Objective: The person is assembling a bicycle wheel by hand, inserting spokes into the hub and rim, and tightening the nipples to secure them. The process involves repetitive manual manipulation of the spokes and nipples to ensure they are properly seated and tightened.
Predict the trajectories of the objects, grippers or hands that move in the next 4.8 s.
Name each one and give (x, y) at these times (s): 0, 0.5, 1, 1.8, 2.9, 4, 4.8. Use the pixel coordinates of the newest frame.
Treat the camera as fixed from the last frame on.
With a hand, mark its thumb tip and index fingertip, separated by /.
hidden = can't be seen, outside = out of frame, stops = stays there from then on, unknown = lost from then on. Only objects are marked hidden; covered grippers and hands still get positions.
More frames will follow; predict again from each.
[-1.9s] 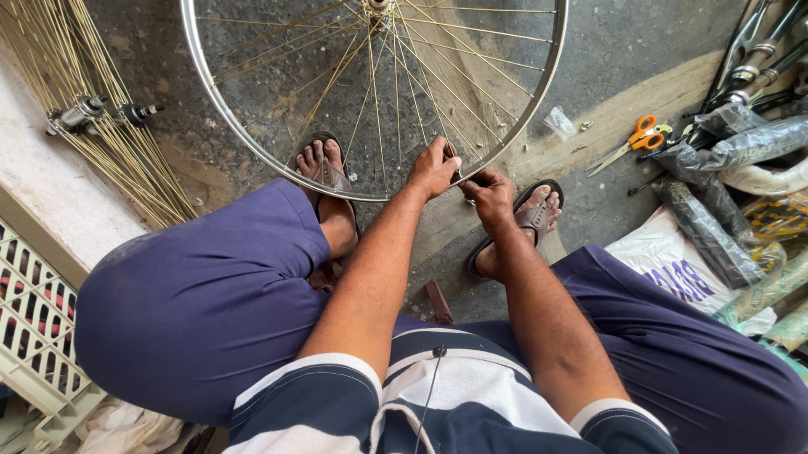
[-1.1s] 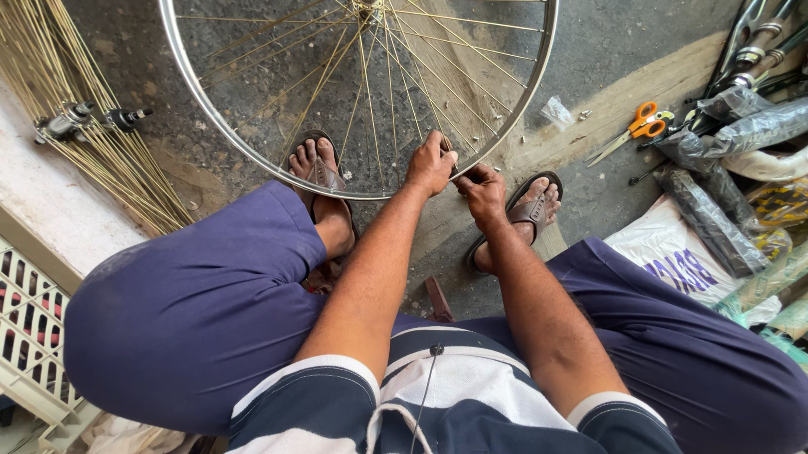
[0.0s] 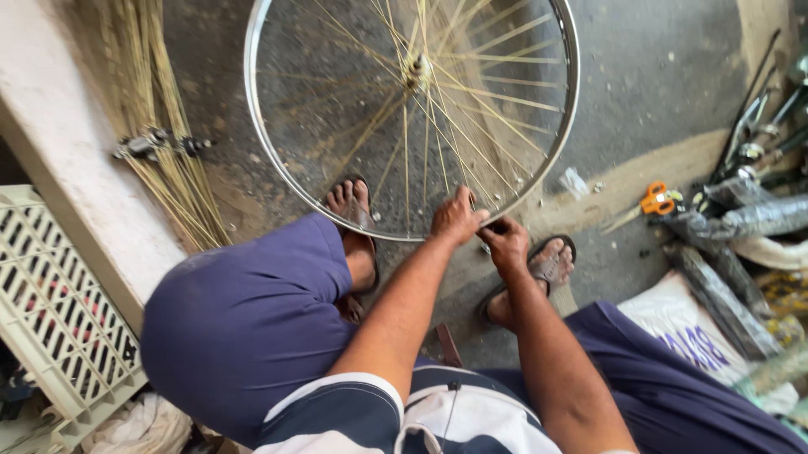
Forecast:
left hand: (484, 214)/(469, 198) (485, 216)/(473, 199) (480, 218)/(475, 202) (493, 214)/(482, 201) (428, 123)/(420, 115) (468, 198)/(452, 193) (489, 212)/(477, 204)
right hand: (479, 228)/(484, 223) (482, 231)/(485, 224) (513, 215)/(501, 222) (527, 204)/(505, 228) (491, 215)/(493, 230) (516, 221)/(524, 222) (495, 230)/(509, 227)

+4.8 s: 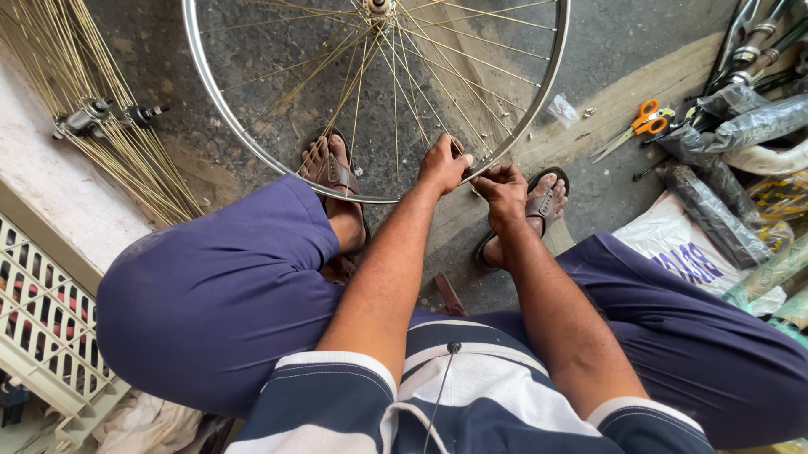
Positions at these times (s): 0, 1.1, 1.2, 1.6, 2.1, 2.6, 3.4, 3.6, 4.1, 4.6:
silver bicycle wheel with gold spokes: (377, 11) (377, 7) (377, 5) (377, 3) outside outside (359, 2) outside stops
left hand: (470, 158)/(456, 150) (474, 161)/(456, 143) (475, 159)/(455, 141) (473, 159)/(458, 141) (474, 154)/(458, 135) (477, 152)/(455, 137) (459, 138)/(451, 142) (459, 145)/(461, 151) (465, 155)/(474, 158) (470, 155)/(475, 152)
right hand: (477, 177)/(492, 173) (471, 175)/(475, 168) (471, 173)/(475, 166) (474, 175)/(476, 169) (477, 172)/(476, 163) (480, 173)/(477, 161) (527, 137)/(520, 126) (505, 151)/(503, 149) (490, 164)/(489, 158) (497, 150)/(497, 149)

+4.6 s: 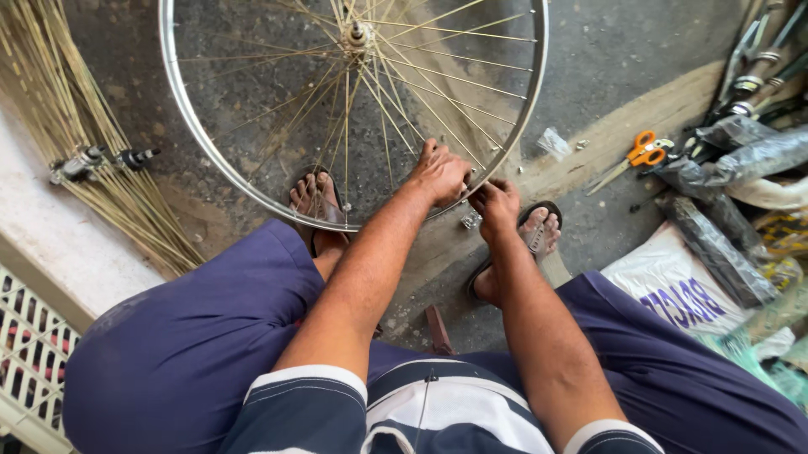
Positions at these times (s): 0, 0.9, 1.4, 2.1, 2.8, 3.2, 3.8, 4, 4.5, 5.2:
silver bicycle wheel with gold spokes: (357, 38) (361, 41) (353, 51) (357, 52) (361, 34) (361, 25) (373, 30) stops
left hand: (458, 186)/(464, 182) (435, 178)/(425, 175) (436, 170)/(425, 161) (439, 171)/(428, 163) (440, 184)/(430, 166) (454, 150)/(438, 131) (472, 179)/(458, 165) (469, 179)/(459, 162) (475, 175)/(457, 156) (474, 171)/(459, 157)
right hand: (486, 179)/(487, 178) (501, 164)/(503, 158) (462, 200)/(461, 192) (442, 198)/(459, 198) (441, 196)/(443, 188) (455, 164)/(457, 162) (467, 191)/(472, 184) (465, 191)/(472, 182) (466, 191)/(473, 182) (477, 190)/(475, 183)

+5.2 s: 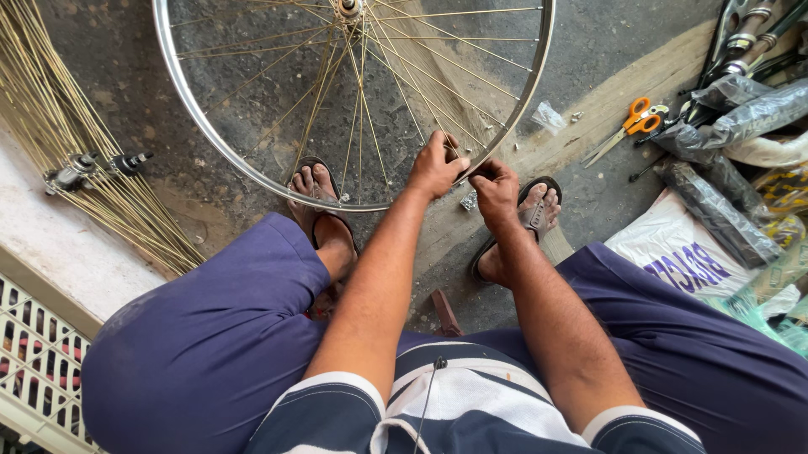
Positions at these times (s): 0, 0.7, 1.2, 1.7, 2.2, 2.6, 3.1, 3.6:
silver bicycle wheel with gold spokes: (352, 10) (352, 9) (353, 8) (354, 8) (363, 19) (380, 26) (363, 33) (372, 54)
left hand: (469, 157)/(453, 143) (466, 157)/(452, 149) (468, 159)/(457, 147) (469, 158)/(455, 149) (474, 155)/(455, 147) (395, 99)/(372, 81) (378, 102)/(379, 107) (387, 157)/(382, 157)
right hand: (473, 176)/(470, 169) (476, 177)/(470, 171) (485, 173)/(478, 167) (493, 163)/(482, 162) (477, 159)/(504, 144) (492, 163)/(511, 149) (493, 151)/(516, 128) (502, 141)/(505, 135)

